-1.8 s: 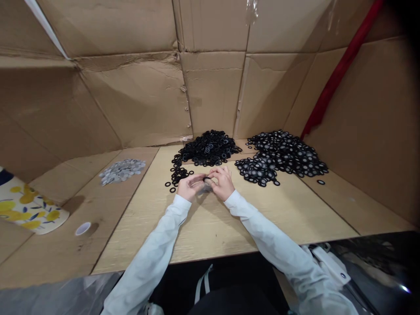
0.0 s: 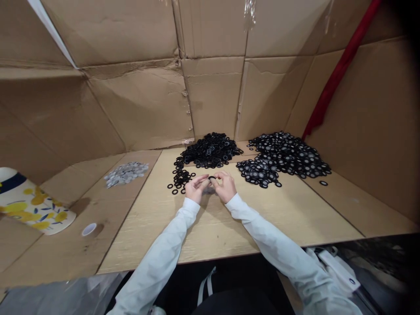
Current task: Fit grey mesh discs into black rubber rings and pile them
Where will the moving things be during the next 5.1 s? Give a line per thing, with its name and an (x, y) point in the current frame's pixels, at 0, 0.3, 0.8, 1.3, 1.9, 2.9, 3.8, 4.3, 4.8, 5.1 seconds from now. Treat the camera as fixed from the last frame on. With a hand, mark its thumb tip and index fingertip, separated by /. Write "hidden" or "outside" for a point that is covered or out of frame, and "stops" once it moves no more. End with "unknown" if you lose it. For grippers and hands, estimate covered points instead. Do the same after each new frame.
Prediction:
left hand: (210, 181)/(208, 176) (211, 182)/(209, 177) (208, 180)/(207, 176) (206, 178)/(214, 182) (194, 176)/(189, 170) (191, 183)/(193, 182) (205, 181)/(203, 182) (207, 181)/(206, 183) (210, 185)/(209, 183) (209, 186)/(207, 181)
right hand: (213, 179)/(212, 181) (212, 180)/(211, 181) (211, 180)/(210, 182) (210, 180)/(209, 180) (233, 173)/(230, 171) (211, 191)/(208, 189) (212, 186)/(209, 185) stops

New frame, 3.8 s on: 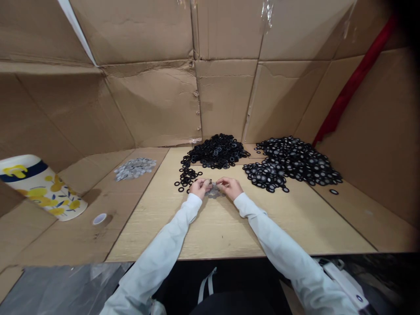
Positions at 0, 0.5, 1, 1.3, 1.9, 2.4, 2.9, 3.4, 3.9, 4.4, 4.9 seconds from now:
black rubber ring: (209, 183) (213, 184) (216, 182) (214, 182) (215, 182) stops
left hand: (212, 180)/(209, 181) (214, 181)/(212, 183) (217, 185)/(215, 182) (215, 185)/(214, 180) (216, 186)/(215, 181) (219, 188)/(217, 181) (218, 187)/(215, 182) (221, 188)/(215, 185) (217, 184)/(213, 181) stops

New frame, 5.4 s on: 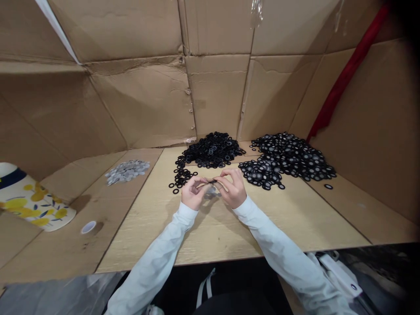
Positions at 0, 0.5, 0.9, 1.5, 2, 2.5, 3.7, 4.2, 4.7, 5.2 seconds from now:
left hand: (211, 186)/(205, 183) (210, 185)/(204, 181) (211, 185)/(209, 178) (213, 187)/(211, 178) (212, 182)/(210, 178) (212, 181)/(210, 176) (210, 183)/(208, 179) stops

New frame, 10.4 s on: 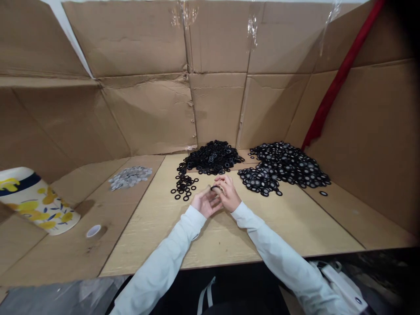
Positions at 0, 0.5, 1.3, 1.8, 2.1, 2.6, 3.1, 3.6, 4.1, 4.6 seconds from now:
black rubber ring: hidden hidden hidden (198, 186) (205, 188) (207, 191) (208, 191) (210, 190) (209, 190) (207, 191)
left hand: (210, 186)/(215, 190) (213, 187)/(214, 188) (194, 191)/(195, 189) (197, 190)/(199, 187) (200, 185)/(203, 186) (206, 186)/(206, 189) (210, 190)/(208, 190) (210, 189)/(207, 188) (211, 190)/(207, 189) (208, 188)/(207, 189)
right hand: (216, 187)/(213, 187) (219, 190)/(213, 187) (232, 185)/(230, 182) (212, 195)/(210, 194) (213, 193)/(209, 191) (211, 193)/(210, 191) (210, 196)/(210, 194) (213, 191)/(210, 191) stops

